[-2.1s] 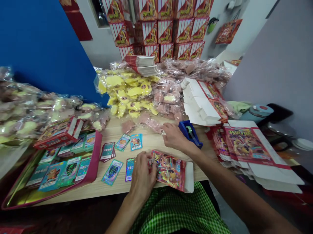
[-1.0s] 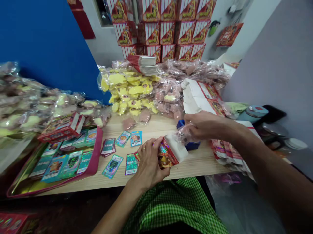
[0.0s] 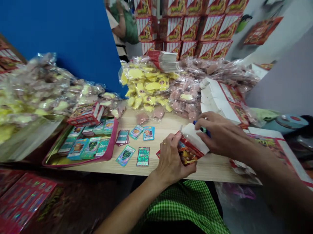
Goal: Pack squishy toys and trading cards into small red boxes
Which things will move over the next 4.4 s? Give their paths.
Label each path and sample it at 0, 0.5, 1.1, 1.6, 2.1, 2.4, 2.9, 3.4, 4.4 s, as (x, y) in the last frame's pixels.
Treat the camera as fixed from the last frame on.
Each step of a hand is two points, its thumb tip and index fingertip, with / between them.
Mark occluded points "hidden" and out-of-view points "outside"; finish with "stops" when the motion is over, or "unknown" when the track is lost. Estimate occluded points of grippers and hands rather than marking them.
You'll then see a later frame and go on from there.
small red printed box: (188, 148) (176, 152) (176, 152) (176, 152) (176, 152) (176, 152) (176, 155) (177, 139) (179, 144)
pair of trading cards: (126, 155) (125, 155) (123, 154) (121, 158) (116, 148) (141, 141) (192, 125) hidden hidden
left hand: (194, 161)/(182, 133) (145, 148)/(142, 148) (113, 167)/(121, 159) (112, 165)/(119, 161) (110, 155)/(113, 151) (133, 145)/(130, 147) (182, 142)/(177, 136) (172, 133)/(172, 137) (170, 150)/(168, 144)
right hand: (199, 134)/(197, 136) (164, 152)/(158, 146) (145, 162)/(140, 162) (142, 155)/(138, 156) (149, 171)/(141, 166) (156, 143)/(154, 146) (200, 123)/(194, 119) (184, 134)/(182, 135) (198, 152)/(189, 145)

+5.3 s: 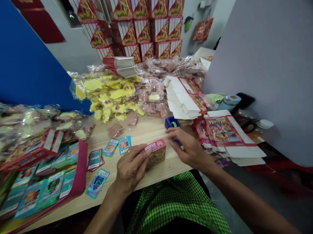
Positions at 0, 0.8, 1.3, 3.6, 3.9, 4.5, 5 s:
small red printed box: (155, 153) (160, 146) (160, 147) (29, 175) stops
small red printed box: (223, 131) (223, 131) (223, 131) (153, 178) (156, 165) (163, 187) (161, 197)
left hand: (147, 156)/(153, 151) (154, 154)/(158, 150) (155, 155)/(157, 149) unknown
right hand: (174, 139)/(168, 138) (187, 144)/(187, 148) (157, 150)/(158, 131) (160, 151)/(153, 148) (159, 147)/(155, 149) (162, 155)/(164, 163) (160, 170)/(160, 175)

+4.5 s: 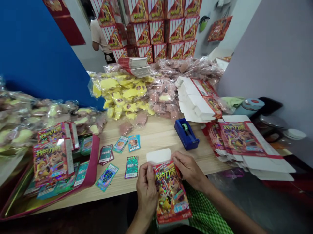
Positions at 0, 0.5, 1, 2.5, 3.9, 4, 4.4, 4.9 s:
small red printed box: (170, 190) (165, 199) (162, 203) (166, 148) (157, 151) (159, 160) (166, 163) (166, 164)
left hand: (150, 166)/(153, 165) (149, 178)/(149, 176) (151, 182)/(154, 178) (161, 156)/(165, 153) (143, 143)/(142, 144) (142, 150)/(140, 150) (173, 182)/(168, 158) (171, 178)/(168, 157)
right hand: (172, 157)/(173, 166) (170, 172)/(169, 177) (166, 178)/(166, 181) (176, 155)/(171, 153) (175, 147)/(170, 135) (177, 139)/(171, 132) (161, 118)/(164, 113) (155, 106)/(157, 106)

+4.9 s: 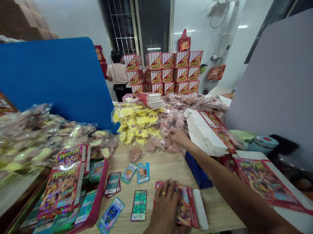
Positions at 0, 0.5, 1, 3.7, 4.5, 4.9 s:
small red printed box: (179, 205) (177, 202) (177, 202) (177, 202) (174, 196) (173, 185)
bagged pink squishy toy: (167, 135) (171, 144) (198, 168) hidden hidden hidden
pair of trading cards: hidden hidden hidden (141, 171) (177, 155) (181, 162)
left hand: (186, 229)/(180, 196) (165, 167)/(159, 159) (178, 183)/(173, 167) (132, 172)/(128, 173) (177, 176)/(171, 167) (175, 171)/(172, 175)
right hand: (166, 134)/(169, 134) (178, 142)/(177, 141) (209, 165)/(205, 159) (147, 170)/(146, 165) (183, 152)/(183, 157) (187, 158)/(178, 154)

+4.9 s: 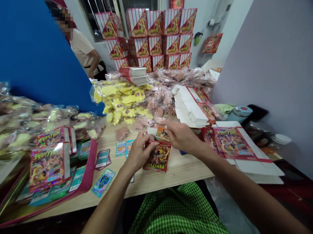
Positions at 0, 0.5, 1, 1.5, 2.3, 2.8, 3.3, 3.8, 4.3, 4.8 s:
small red printed box: (158, 155) (153, 156) (152, 162) (155, 163) (157, 159) (160, 159) (160, 160) (160, 149) stops
left hand: (156, 143)/(154, 146) (145, 152)/(147, 154) (136, 161)/(131, 156) (133, 158)/(131, 153) (140, 150)/(147, 147) (149, 160)/(148, 150) (155, 166)/(160, 160) (155, 154)/(159, 151) stops
right hand: (168, 130)/(160, 128) (158, 153)/(153, 149) (165, 154)/(160, 145) (165, 156)/(157, 155) (167, 146)/(164, 145) (170, 156)/(166, 156) (177, 160)/(170, 165) (186, 143)/(187, 146) (192, 151)/(196, 156) (159, 153)/(159, 134)

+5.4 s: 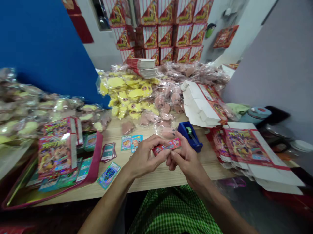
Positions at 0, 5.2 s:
left hand: (171, 151)/(173, 148) (173, 204)/(165, 180)

